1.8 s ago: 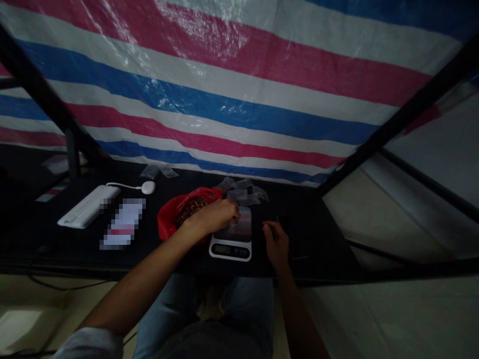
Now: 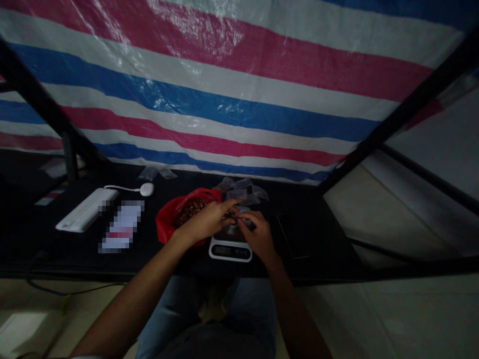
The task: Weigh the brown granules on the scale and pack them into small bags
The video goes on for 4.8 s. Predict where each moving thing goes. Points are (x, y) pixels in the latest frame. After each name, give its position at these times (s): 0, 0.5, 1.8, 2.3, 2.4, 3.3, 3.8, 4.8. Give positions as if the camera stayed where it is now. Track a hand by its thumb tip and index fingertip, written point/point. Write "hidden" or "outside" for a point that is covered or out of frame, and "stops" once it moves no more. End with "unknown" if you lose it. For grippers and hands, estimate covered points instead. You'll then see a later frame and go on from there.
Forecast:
left hand: (234, 219)/(245, 202) (231, 221)/(244, 207) (234, 220)/(245, 206) (233, 221)/(243, 209) (233, 222)/(243, 210) (234, 225)/(242, 211) (236, 227)/(245, 219) (234, 183)/(229, 178)
right hand: (240, 219)/(235, 218) (239, 221)/(233, 220) (243, 221)/(241, 220) (237, 222)/(231, 223) (237, 223)/(232, 222) (240, 223)/(238, 223) (240, 226)/(238, 227) (251, 219)/(246, 218)

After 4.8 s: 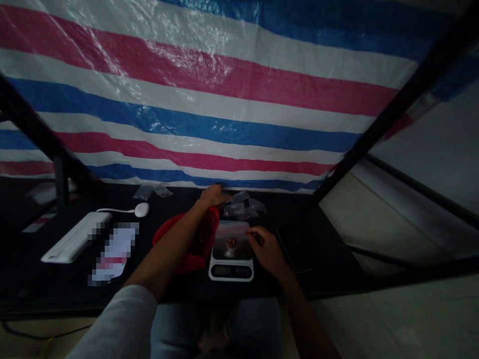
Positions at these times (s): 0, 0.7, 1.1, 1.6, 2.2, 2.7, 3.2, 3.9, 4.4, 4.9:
small clear measuring cup: (232, 244) (232, 245) (233, 242) (233, 238) (234, 231) (240, 226) (241, 240) hidden hidden hidden
small clear zip bag: (224, 196) (199, 201) (216, 239) (225, 234) (232, 232) (231, 231) (229, 238) (230, 241) (226, 245) (230, 249)
left hand: (231, 198)/(225, 193) (194, 191)/(203, 184) (222, 257)/(222, 228) (229, 250)/(222, 218) (237, 246)/(226, 213) (236, 242)/(226, 216) (223, 241)/(215, 217) (216, 243)/(221, 244) (216, 245)/(218, 246) (218, 247)/(220, 249)
right hand: (250, 235)/(245, 234) (237, 253)/(238, 242) (233, 248)/(233, 237) (232, 245)/(222, 235) (230, 241)/(222, 237) (241, 237)/(233, 220) (235, 246)/(233, 234) (235, 241)/(234, 242) (223, 245)/(223, 246) (237, 249)/(238, 253)

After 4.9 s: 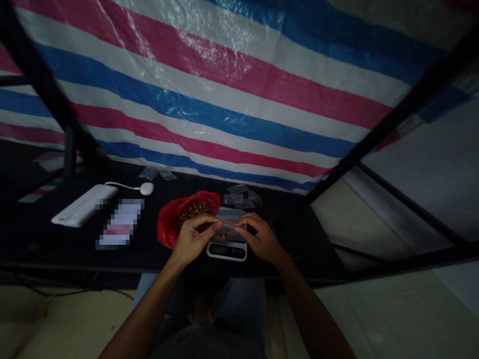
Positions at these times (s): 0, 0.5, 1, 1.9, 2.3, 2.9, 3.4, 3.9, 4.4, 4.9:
small clear zip bag: (228, 232) (224, 242) (217, 238) (225, 186) stops
left hand: (222, 224)/(223, 226) (225, 232)/(226, 234) (209, 222)/(211, 228) (176, 206)/(178, 198) (183, 208)/(186, 202) (189, 217)/(193, 214) (194, 215)/(197, 216) (200, 216)/(204, 215) (230, 223)/(237, 227) (237, 224)/(239, 227)
right hand: (238, 228)/(237, 231) (228, 232)/(228, 235) (227, 233)/(226, 225) (195, 225)/(189, 214) (196, 216)/(190, 216) (202, 212)/(195, 215) (223, 209)/(217, 212) (234, 224)/(229, 228) (250, 218)/(247, 218) (257, 226)/(255, 227)

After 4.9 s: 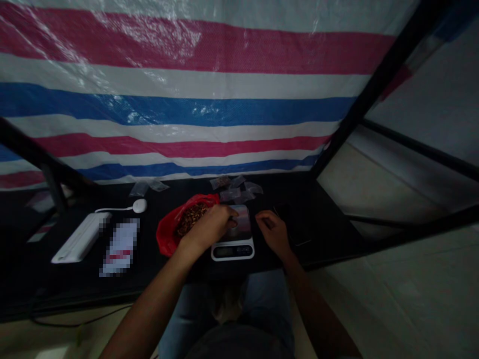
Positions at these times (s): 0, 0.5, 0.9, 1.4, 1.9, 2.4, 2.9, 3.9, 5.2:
left hand: (235, 222)/(238, 224) (233, 218)/(241, 217) (204, 219)/(209, 211) (206, 218)/(211, 217) (201, 217)/(208, 217) (217, 217)/(222, 220) (232, 224)/(238, 228) (239, 224)/(245, 220) (227, 230)/(231, 235)

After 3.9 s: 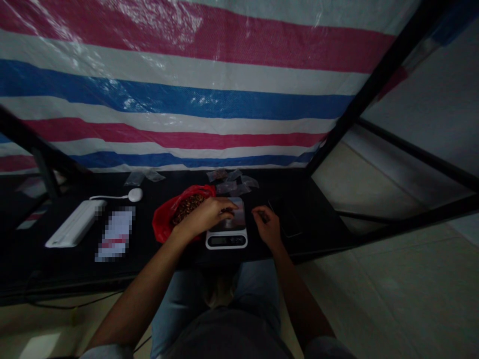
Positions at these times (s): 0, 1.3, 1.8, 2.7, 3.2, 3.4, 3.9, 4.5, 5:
small clear measuring cup: (228, 216) (228, 216) (228, 216) (228, 216) (228, 216) (231, 216) (230, 215) (228, 206) (239, 199)
small clear zip bag: hidden (226, 188) (226, 188) (228, 183) (228, 175) (219, 183) (220, 215) (221, 209) (221, 205)
left hand: (233, 215)/(239, 212) (222, 221)/(225, 225) (231, 209)/(236, 215) (233, 189)/(234, 182) (234, 182)/(234, 176) (226, 191)/(229, 179) (225, 224)/(226, 197) (230, 217)/(226, 188) (227, 207)/(222, 181)
right hand: (255, 212)/(251, 212) (253, 209)/(250, 208) (253, 210)/(250, 208) (256, 208)/(254, 206) (252, 213)/(250, 209) (241, 222)/(242, 213) (233, 221)/(234, 212) (233, 212)/(229, 206) (242, 207)/(231, 195)

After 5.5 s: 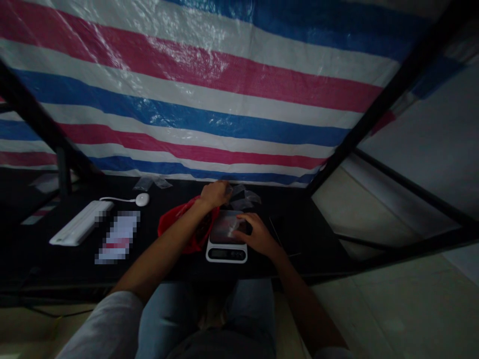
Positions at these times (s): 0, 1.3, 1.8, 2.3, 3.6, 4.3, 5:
left hand: (231, 192)/(230, 186) (173, 219)/(175, 218) (161, 220)/(161, 202) (180, 240)/(187, 225) (190, 222)/(194, 220) (195, 223)/(198, 221) (195, 224)/(199, 222)
right hand: (236, 232)/(235, 217) (208, 196)/(207, 199) (204, 204)/(200, 194) (198, 229)/(190, 222) (214, 215)/(210, 217) (234, 223)/(231, 220) (235, 227)/(231, 226)

